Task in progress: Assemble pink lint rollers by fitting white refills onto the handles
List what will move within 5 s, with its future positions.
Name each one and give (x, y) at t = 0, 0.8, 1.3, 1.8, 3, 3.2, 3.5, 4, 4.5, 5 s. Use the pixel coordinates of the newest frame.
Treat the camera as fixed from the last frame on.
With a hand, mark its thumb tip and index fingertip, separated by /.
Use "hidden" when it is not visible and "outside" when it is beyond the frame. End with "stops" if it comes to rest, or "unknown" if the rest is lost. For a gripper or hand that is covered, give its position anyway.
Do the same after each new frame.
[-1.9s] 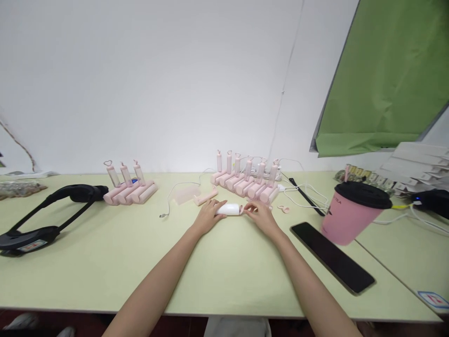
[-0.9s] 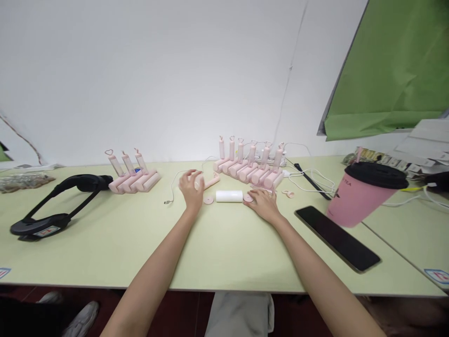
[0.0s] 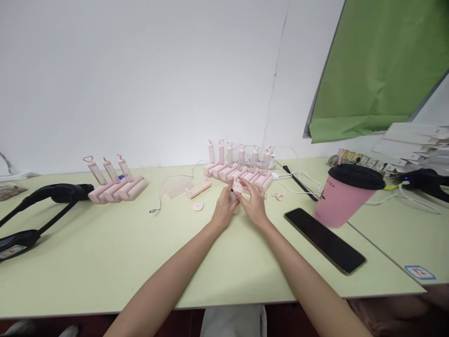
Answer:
white refill roll: (233, 197) (234, 196) (235, 196) (262, 183) (243, 192) (241, 192) (237, 189) (229, 191) (226, 198) (232, 203)
round pink end cap: (198, 206) (198, 206) (198, 206) hidden (234, 195) (235, 194) (232, 188) hidden hidden hidden
left hand: (238, 197)/(231, 178) (238, 199)/(234, 187) (237, 204)/(235, 187) (208, 209)/(210, 199) (240, 202)/(235, 191) (239, 202)/(238, 193) (235, 200)/(239, 187) (216, 192)/(220, 182) (209, 190)/(206, 183) (235, 209)/(234, 193)
right hand: (236, 191)/(239, 178) (237, 195)/(237, 187) (236, 200)/(235, 186) (270, 182)/(265, 181) (249, 187)/(240, 188) (247, 187)/(237, 189) (245, 189)/(230, 191) (236, 200)/(234, 195) (258, 190)/(255, 186) (279, 198)/(272, 195)

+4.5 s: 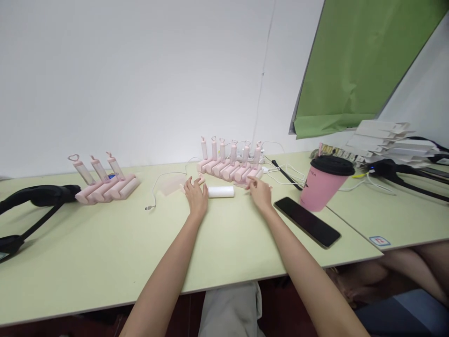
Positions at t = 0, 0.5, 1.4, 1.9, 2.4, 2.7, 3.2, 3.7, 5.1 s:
white refill roll: (221, 192) (227, 196) (209, 186) stops
clear roller handle: (242, 185) (242, 185) (235, 197) (227, 196) (228, 198) (229, 199) (231, 204) (232, 205) (239, 186)
pink handle cap with loop: hidden hidden hidden (237, 192) (235, 193) (236, 195) (237, 199) hidden (251, 186)
left hand: (204, 185)/(201, 179) (230, 201)/(228, 186) (233, 202)/(234, 187) (223, 197)/(224, 193) (224, 201)/(223, 197) (224, 202)/(223, 199) (228, 207)/(226, 202) (227, 208)/(226, 206) (211, 196)/(205, 178)
right hand: (251, 183)/(247, 179) (269, 189)/(263, 187) (240, 196)/(239, 191) (235, 195)/(233, 189) (236, 195)/(229, 194) (235, 196)/(231, 196) (239, 200)/(238, 200) (239, 205)/(238, 205) (242, 187)/(244, 182)

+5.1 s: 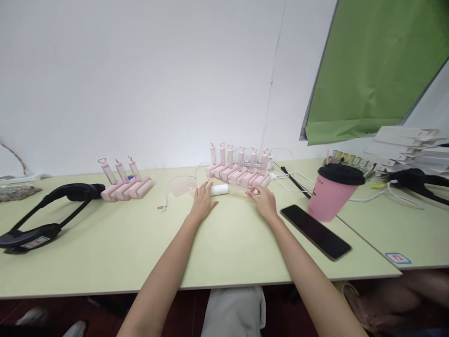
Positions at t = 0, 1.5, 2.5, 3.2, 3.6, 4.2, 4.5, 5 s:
white refill roll: (220, 189) (237, 193) (236, 197) (237, 199) (237, 190) (238, 190) (232, 195) (235, 201)
pink roller holder frame: hidden (222, 197) (233, 204) (235, 207) (237, 199) (241, 199) (232, 212) (239, 215)
clear roller handle: (243, 191) (272, 211) stops
pink handle cap with loop: (256, 192) (276, 199) stops
left hand: (217, 200)/(213, 183) (224, 198)/(222, 192) (235, 206)/(233, 194) (232, 207)/(232, 194) (228, 199)/(227, 188) (241, 206)/(230, 190) (243, 207)/(236, 183) (246, 208)/(236, 195)
right hand: (248, 193)/(250, 188) (232, 198)/(237, 189) (233, 199)/(237, 190) (238, 200)/(239, 192) (241, 191)/(246, 178) (251, 184)/(248, 177) (237, 192)/(232, 186) (240, 190)/(238, 193)

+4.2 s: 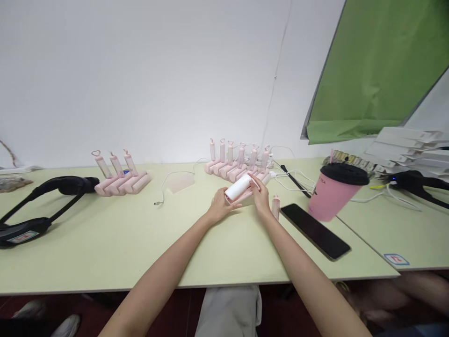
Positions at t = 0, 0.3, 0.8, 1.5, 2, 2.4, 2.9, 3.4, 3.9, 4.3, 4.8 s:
white refill roll: (238, 187) (231, 193) (234, 199) (232, 201) (231, 203) (232, 203) (232, 204) (234, 204) (209, 192) stops
pink roller holder frame: (241, 197) (230, 210) (238, 213) (239, 212) (239, 213) (239, 214) (239, 213) (240, 211) (219, 192) stops
clear roller handle: (276, 209) (276, 209) (276, 209) (276, 209) (276, 209) (276, 209) (276, 209) (276, 209) (276, 209) (262, 223) (232, 195)
left hand: (240, 204)/(229, 187) (242, 205)/(236, 180) (246, 206)/(235, 193) (244, 205)/(232, 192) (243, 205)/(232, 194) (244, 206)/(232, 193) (243, 206)/(226, 186) (245, 205)/(226, 184) (214, 181)/(210, 182) (209, 182)/(207, 181) (214, 183)/(212, 181)
right hand: (251, 181)/(248, 175) (237, 189)/(231, 183) (240, 187)/(237, 190) (238, 187)/(234, 193) (236, 187)/(235, 196) (236, 187)/(237, 199) (239, 184)/(230, 193) (242, 182)/(229, 189) (274, 198)/(261, 194) (270, 212)/(254, 210) (241, 195)/(238, 190)

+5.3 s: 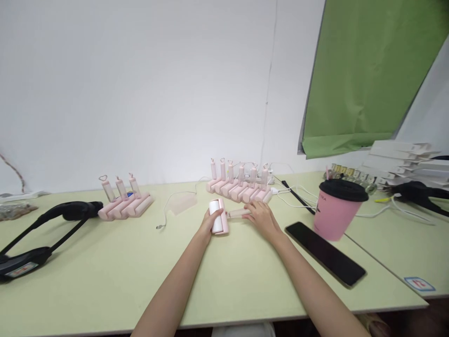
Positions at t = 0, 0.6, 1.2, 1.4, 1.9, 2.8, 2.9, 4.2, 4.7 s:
white refill roll: (216, 216) (216, 214) (213, 212) (214, 212) (215, 212) (214, 211) (214, 212) (219, 207) (222, 213)
left hand: (224, 208)/(221, 205) (222, 206)/(220, 205) (220, 204)/(215, 200) (222, 204)/(217, 200) (223, 204)/(219, 202) (222, 203)/(217, 199) (222, 204)/(218, 199) (226, 202)/(220, 196) (231, 206)/(225, 202)
right hand: (243, 214)/(245, 208) (244, 212)/(242, 204) (241, 214)/(240, 209) (243, 215)/(241, 210) (243, 213)/(241, 207) (241, 218)/(238, 210) (241, 217)/(239, 210) (236, 217)/(244, 209) (239, 221)/(243, 217)

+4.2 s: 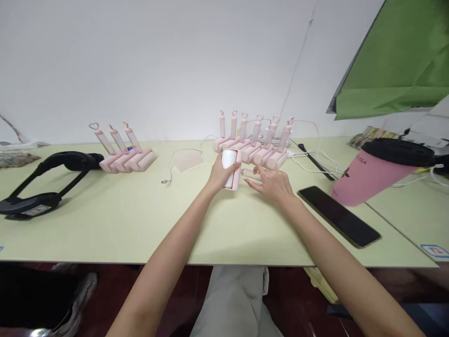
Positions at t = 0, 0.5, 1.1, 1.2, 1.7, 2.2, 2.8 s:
white refill roll: (229, 167) (231, 173) (236, 179) (238, 175) (236, 178) (250, 162) (246, 171)
pink roller holder frame: (237, 171) (239, 176) (245, 180) (246, 176) (245, 180) (259, 165) (255, 175)
clear roller handle: (252, 174) (251, 179) (256, 180) (257, 176) (255, 181) (272, 169) (263, 176)
translucent pink roller cover: (188, 160) (188, 160) (188, 160) (188, 160) (208, 163) (234, 166) (247, 170)
left hand: (238, 161)/(230, 155) (243, 167)/(235, 162) (238, 164)/(238, 164) (224, 160)/(222, 157) (204, 171)/(204, 164) (228, 165)/(219, 164) (255, 181)/(239, 160)
right hand: (247, 178)/(255, 170) (250, 182)/(253, 179) (254, 182)/(258, 176) (255, 181)/(259, 172) (254, 185)/(259, 184) (268, 171)/(273, 169) (262, 177)/(266, 178)

